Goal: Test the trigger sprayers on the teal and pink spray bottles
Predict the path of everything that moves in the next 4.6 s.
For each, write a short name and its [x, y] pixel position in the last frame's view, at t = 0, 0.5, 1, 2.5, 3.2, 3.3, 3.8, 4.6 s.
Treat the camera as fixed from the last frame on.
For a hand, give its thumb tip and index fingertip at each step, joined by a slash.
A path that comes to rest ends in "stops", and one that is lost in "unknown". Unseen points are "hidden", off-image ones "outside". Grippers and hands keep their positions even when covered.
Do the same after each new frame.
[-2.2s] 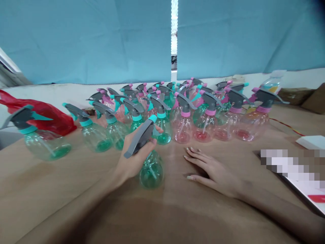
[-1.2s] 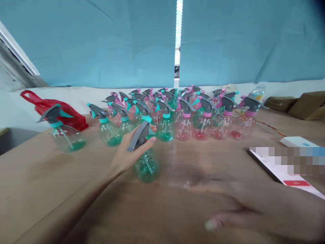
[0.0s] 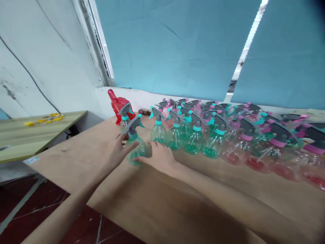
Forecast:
teal spray bottle with grey trigger head: [136, 144] hidden hidden [143, 124] stops
teal spray bottle with grey trigger head: [158, 131] [158, 131] [157, 131] [208, 170] [227, 173] [226, 173] [223, 175] [224, 177]
right hand: [137, 156]/[148, 143] [154, 112]/[159, 107] [153, 116]/[155, 112] [233, 197]/[219, 157] [238, 202]/[231, 164] [237, 204]/[230, 164] [239, 205]/[230, 172] [237, 203]/[228, 174]

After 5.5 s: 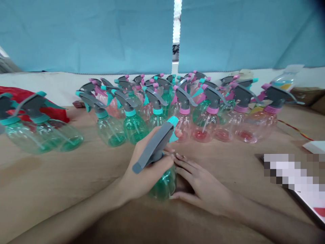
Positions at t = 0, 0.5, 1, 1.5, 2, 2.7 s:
left hand: [168, 157]/[174, 139] [171, 156]/[177, 141] [168, 156]/[173, 152] unknown

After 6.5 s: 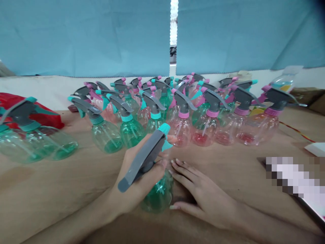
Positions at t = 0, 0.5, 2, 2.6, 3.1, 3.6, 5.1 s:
teal spray bottle with grey trigger head: [154, 180] [154, 180] [152, 185] [151, 192] [151, 198] [152, 198] [150, 207]
left hand: [168, 161]/[172, 149] [168, 159]/[174, 142] [163, 162]/[168, 158] unknown

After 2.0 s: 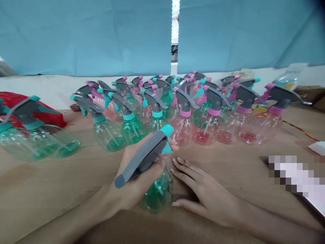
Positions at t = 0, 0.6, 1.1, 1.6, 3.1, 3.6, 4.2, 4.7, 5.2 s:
teal spray bottle with grey trigger head: [155, 182] [155, 182] [155, 182] [156, 182] [156, 187] [98, 194] [62, 162] [76, 146] [78, 141]
teal spray bottle with grey trigger head: [106, 129] [106, 129] [106, 129] [106, 129] [106, 129] [106, 129] [106, 129] [106, 136] [102, 142]
right hand: [176, 207]/[172, 170] [176, 208]/[172, 170] [176, 207]/[172, 170] [176, 208]/[172, 170] [165, 228]/[163, 171] [94, 230]/[118, 187] [53, 127]/[77, 111] [85, 117]/[97, 115] [77, 121]/[87, 109]

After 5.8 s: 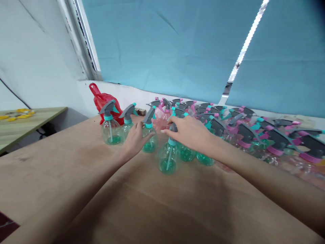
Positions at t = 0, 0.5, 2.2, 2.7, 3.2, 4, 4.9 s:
teal spray bottle with grey trigger head: [169, 152] [176, 167] [264, 210] [265, 211] [251, 199] [229, 188] hidden
left hand: [154, 133]/[147, 126] [166, 171]/[157, 144] [306, 205]/[297, 168] [314, 207]/[302, 173] [290, 185]/[281, 171] [259, 172]/[253, 160] unknown
right hand: [165, 130]/[168, 126] [174, 139]/[176, 144] outside outside [285, 211]/[273, 194] [247, 206]/[233, 184] [246, 206]/[232, 185]

